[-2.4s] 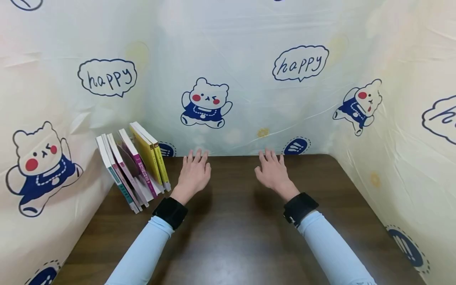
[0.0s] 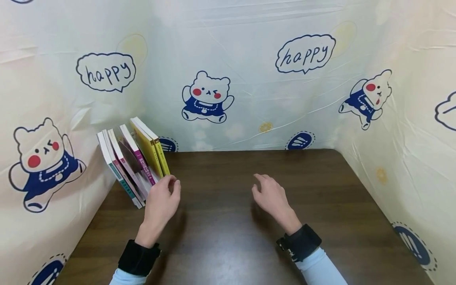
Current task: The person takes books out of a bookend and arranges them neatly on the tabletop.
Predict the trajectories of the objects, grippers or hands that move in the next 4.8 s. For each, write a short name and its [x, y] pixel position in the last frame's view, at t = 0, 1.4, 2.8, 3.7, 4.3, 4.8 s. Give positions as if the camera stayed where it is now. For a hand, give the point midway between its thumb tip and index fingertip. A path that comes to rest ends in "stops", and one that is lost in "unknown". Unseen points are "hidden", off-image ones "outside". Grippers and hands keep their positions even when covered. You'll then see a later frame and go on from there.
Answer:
left hand: [171, 182] [126, 189] [113, 170] stops
right hand: [248, 180] [247, 188] [252, 189] stops

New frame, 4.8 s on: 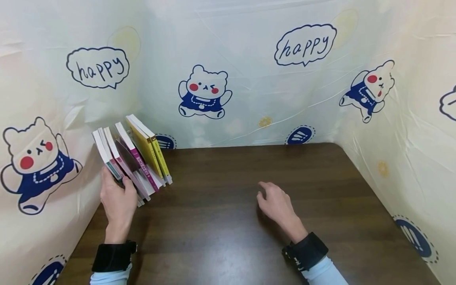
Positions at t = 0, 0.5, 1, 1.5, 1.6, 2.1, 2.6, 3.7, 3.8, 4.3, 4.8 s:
teal and white JINGDIAN storybook: [115, 169] [115, 169] [116, 169] [116, 168] [115, 169] [117, 169] [116, 172] [117, 175] [117, 175] [117, 176] [119, 179]
left hand: [108, 168] [109, 168] [108, 167] [109, 165] [109, 165] [108, 166] [109, 169] [112, 174] [111, 174] [112, 177] [115, 179]

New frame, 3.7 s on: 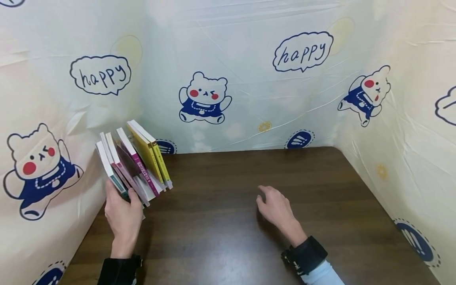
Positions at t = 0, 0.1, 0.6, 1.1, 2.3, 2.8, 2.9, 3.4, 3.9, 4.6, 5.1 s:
teal and white JINGDIAN storybook: [118, 180] [118, 181] [118, 181] [120, 184] [121, 185] [121, 186] [121, 187] [120, 191] [117, 190] [113, 188] [110, 185]
left hand: [113, 179] [113, 179] [113, 182] [116, 184] [121, 188] [121, 192] [120, 193] [118, 198] [116, 201] [113, 203] [111, 204]

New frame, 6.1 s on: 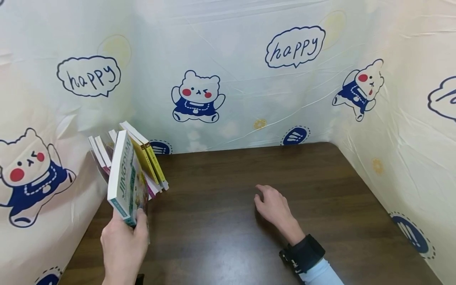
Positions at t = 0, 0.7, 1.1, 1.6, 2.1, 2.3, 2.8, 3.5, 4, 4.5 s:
teal and white JINGDIAN storybook: [130, 185] [157, 182] [169, 183] [180, 183] [190, 183] [195, 183] [203, 184] [210, 187] [212, 186] [216, 187]
left hand: [127, 204] [149, 199] [160, 196] [171, 192] [181, 190] [185, 189] [193, 188] [196, 185] [200, 183] [202, 183]
right hand: [249, 191] [248, 192] [247, 192] [246, 192] [244, 191] [243, 190] [237, 186] [228, 180] [228, 176] [231, 177]

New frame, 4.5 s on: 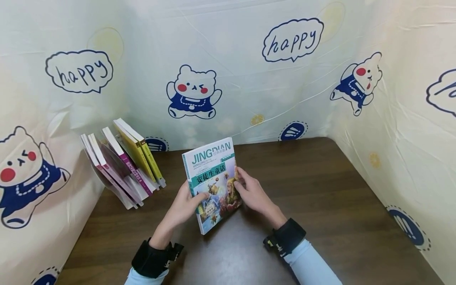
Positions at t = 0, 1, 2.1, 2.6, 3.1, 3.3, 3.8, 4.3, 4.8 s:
teal and white JINGDIAN storybook: [213, 184] [218, 185] [223, 184] [226, 187] [229, 189] [231, 190] [233, 192] [236, 194] [236, 197]
left hand: [199, 180] [199, 177] [201, 179] [198, 181] [201, 182] [202, 183] [203, 185] [206, 188] [207, 191]
right hand: [228, 174] [233, 178] [237, 181] [239, 183] [241, 186] [241, 187] [244, 189] [247, 192] [247, 195]

